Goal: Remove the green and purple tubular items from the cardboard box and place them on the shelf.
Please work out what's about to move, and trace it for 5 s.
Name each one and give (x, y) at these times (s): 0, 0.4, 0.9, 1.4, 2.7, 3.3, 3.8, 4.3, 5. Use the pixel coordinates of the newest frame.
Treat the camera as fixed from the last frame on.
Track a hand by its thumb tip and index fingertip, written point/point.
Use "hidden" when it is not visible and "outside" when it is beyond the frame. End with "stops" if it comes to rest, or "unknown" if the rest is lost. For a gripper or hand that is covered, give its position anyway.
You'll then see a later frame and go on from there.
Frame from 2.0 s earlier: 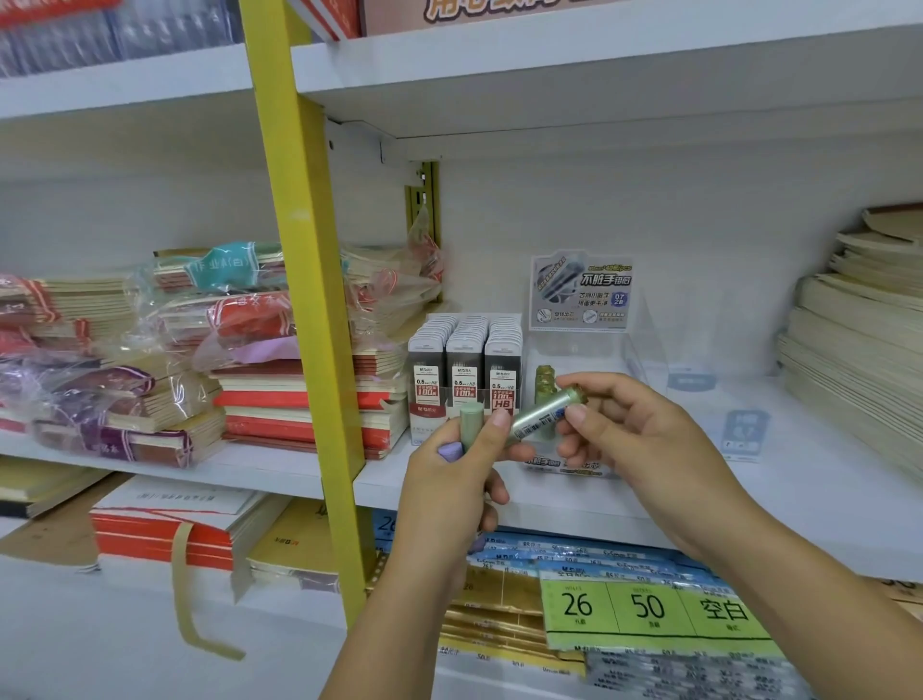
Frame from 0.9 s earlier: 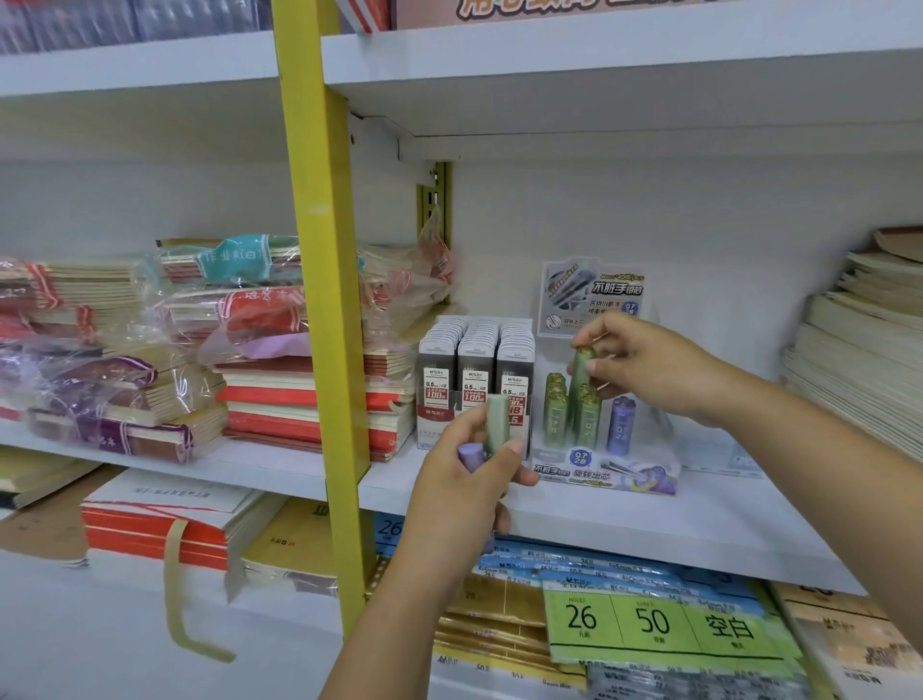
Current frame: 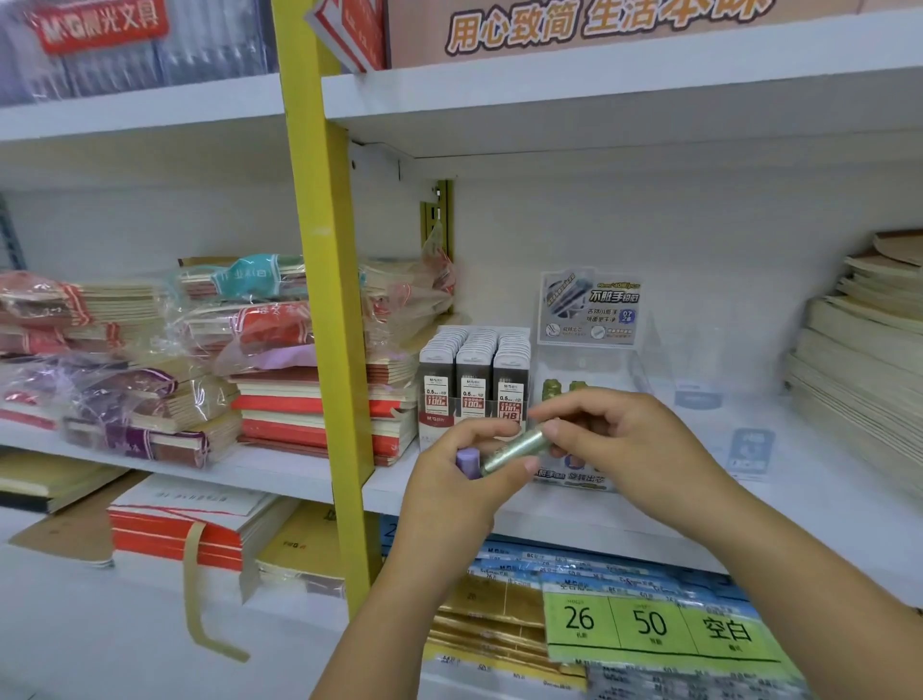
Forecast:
green tube: (515, 452) (542, 426) (561, 321) (549, 372) (554, 382) (554, 382) (554, 382) hidden hidden
purple tube: (469, 465) (473, 449) (490, 456) (482, 435) (550, 424) (680, 397) (649, 435) stops
left hand: (532, 457)/(523, 428) (532, 432)/(525, 406) (509, 441)/(514, 385) (498, 427)/(486, 393) (546, 439)/(539, 413) (600, 472)/(590, 438) (588, 482)/(584, 437) outside/(548, 659) outside
right hand: (544, 424)/(528, 412) (556, 444)/(552, 423) (564, 323)/(548, 286) (550, 364)/(538, 344) (583, 404)/(581, 400) (695, 387)/(692, 359) (648, 431)/(639, 414) (652, 622)/(639, 597) outside

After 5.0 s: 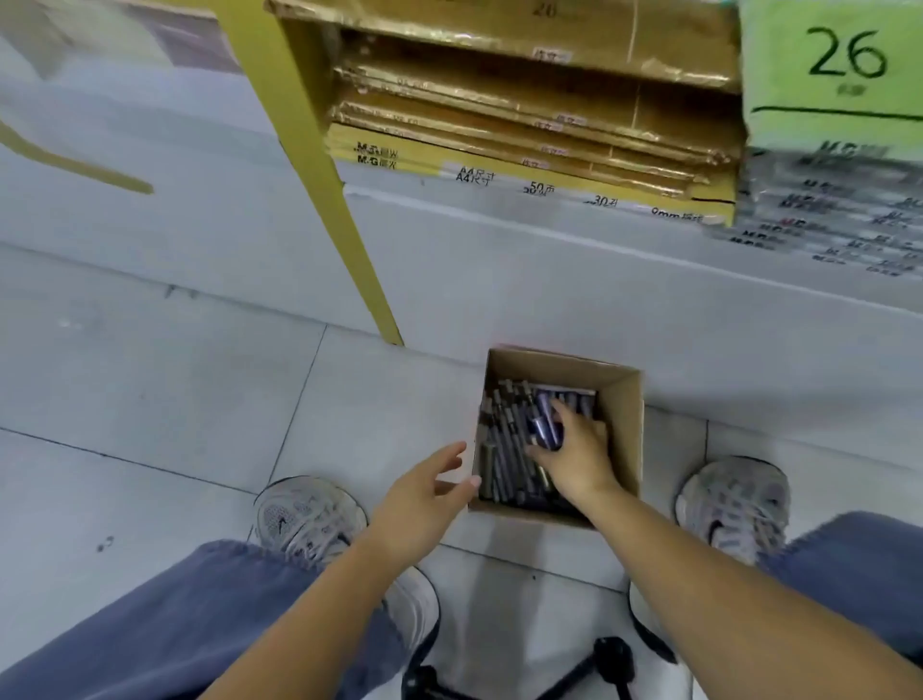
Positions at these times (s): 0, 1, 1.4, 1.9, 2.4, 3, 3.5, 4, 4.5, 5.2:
purple tube: hidden hidden hidden hidden (542, 436) outside hidden hidden hidden hidden
green tube: hidden hidden hidden hidden (518, 469) (820, 347) hidden hidden hidden hidden
green tube: hidden hidden hidden hidden (498, 460) (684, 322) hidden hidden hidden hidden
left hand: (477, 471)/(468, 437) (474, 473)/(483, 442) (473, 473)/(479, 441) (468, 476)/(474, 443) (476, 468)/(473, 427) (844, 434)/(812, 383) unknown
right hand: (524, 446)/(549, 399) (515, 456)/(528, 433) (504, 454)/(514, 425) (490, 462)/(490, 449) (508, 433)/(512, 428) (845, 302)/outside unknown

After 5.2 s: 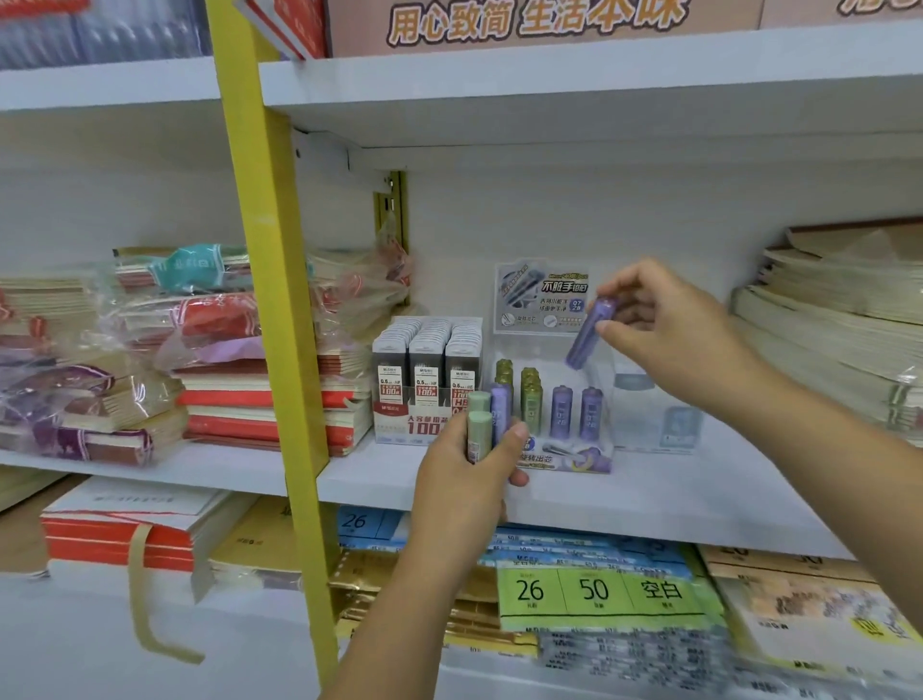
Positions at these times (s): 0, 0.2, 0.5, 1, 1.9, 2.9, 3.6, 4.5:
purple tube: (590, 333) (561, 363) (558, 382) stops
purple tube: (500, 413) (500, 416) (498, 417) (533, 417) (582, 373) (587, 376) (584, 379) hidden
green tube: (479, 406) (481, 405) (478, 407) (512, 403) (532, 413) (522, 416) (521, 417) (546, 411)
green tube: (479, 437) (479, 436) (476, 436) (504, 433) (507, 429) (497, 430) (496, 429) (487, 425)
left hand: (517, 417)/(514, 422) (514, 421)/(514, 428) (512, 423)/(509, 434) (558, 431)/(548, 423) (541, 413)/(544, 421) (530, 414)/(532, 429) (531, 415)/(530, 433) (542, 430)/(538, 402)
right hand: (594, 326)/(599, 301) (566, 357)/(558, 335) (562, 377)/(551, 369) (535, 392)/(515, 378) (573, 366)/(583, 352) (581, 364)/(592, 361) (578, 376)/(587, 373) (580, 397)/(572, 386)

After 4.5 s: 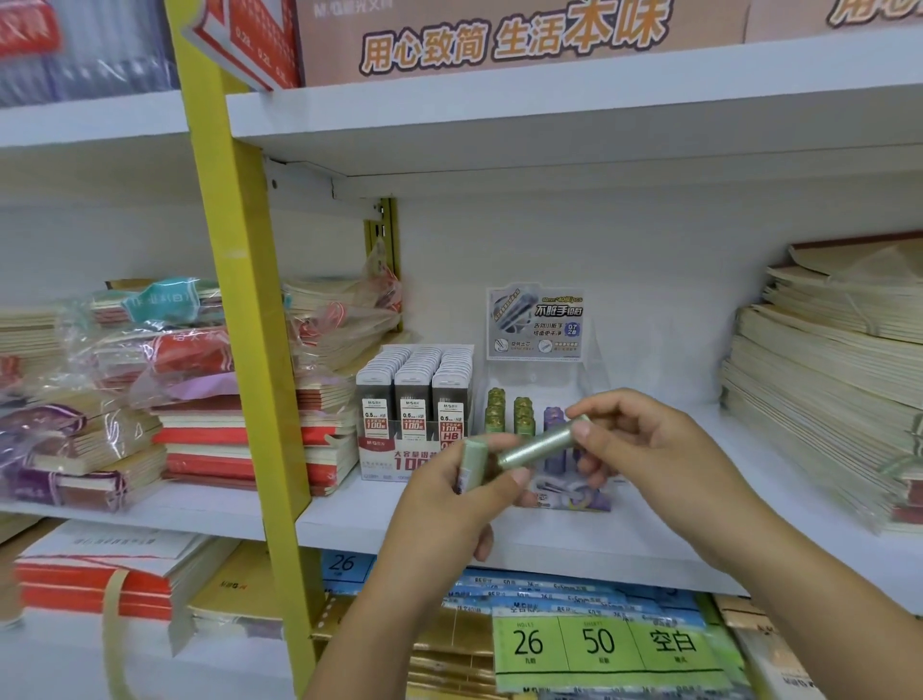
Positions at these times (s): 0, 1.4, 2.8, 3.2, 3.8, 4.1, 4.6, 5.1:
green tube: (537, 447) (518, 385) (522, 401) stops
green tube: (473, 465) (444, 452) (445, 459) (467, 458) (495, 444) (522, 329) (499, 381) (496, 387)
left hand: (532, 469)/(527, 438) (457, 441)/(464, 422) (460, 447)/(465, 449) (490, 465)/(483, 445) (470, 435)/(457, 431) (483, 468)/(482, 439) (479, 485)/(486, 461) (480, 487)/(487, 460)
right hand: (574, 431)/(563, 419) (520, 383)/(509, 365) (529, 387)/(513, 391) (485, 436)/(465, 417) (489, 470)/(472, 439) (517, 335)/(515, 307) (501, 384)/(494, 359) (493, 383)/(486, 376)

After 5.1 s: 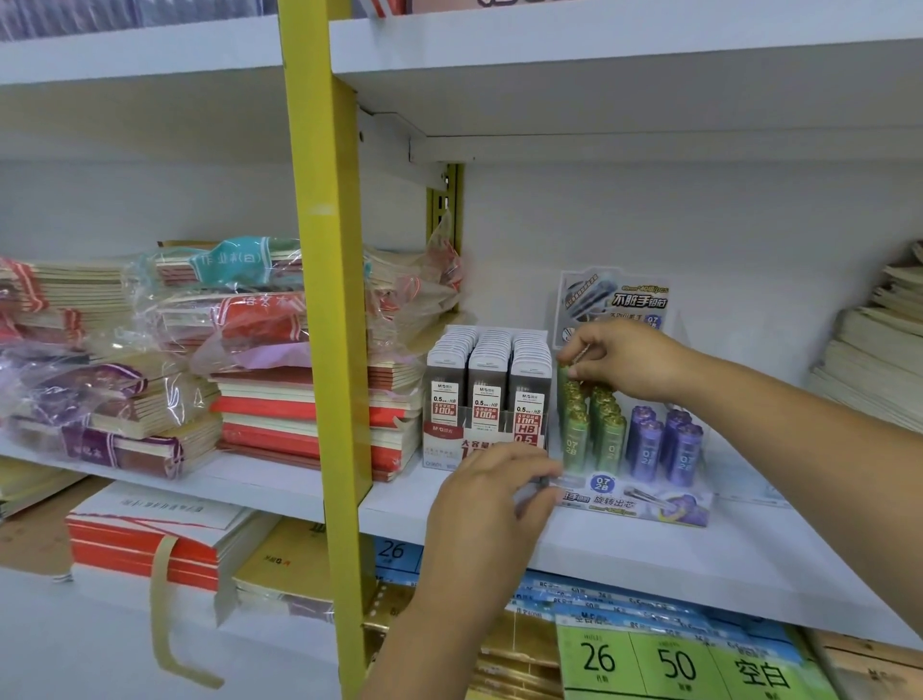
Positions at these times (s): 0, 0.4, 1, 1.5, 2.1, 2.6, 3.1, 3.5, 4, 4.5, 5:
left hand: (558, 487)/(566, 458) (550, 507)/(553, 477) outside outside outside outside outside outside outside outside outside
right hand: (566, 374)/(559, 366) (646, 324)/(603, 304) outside outside outside outside outside outside outside outside outside

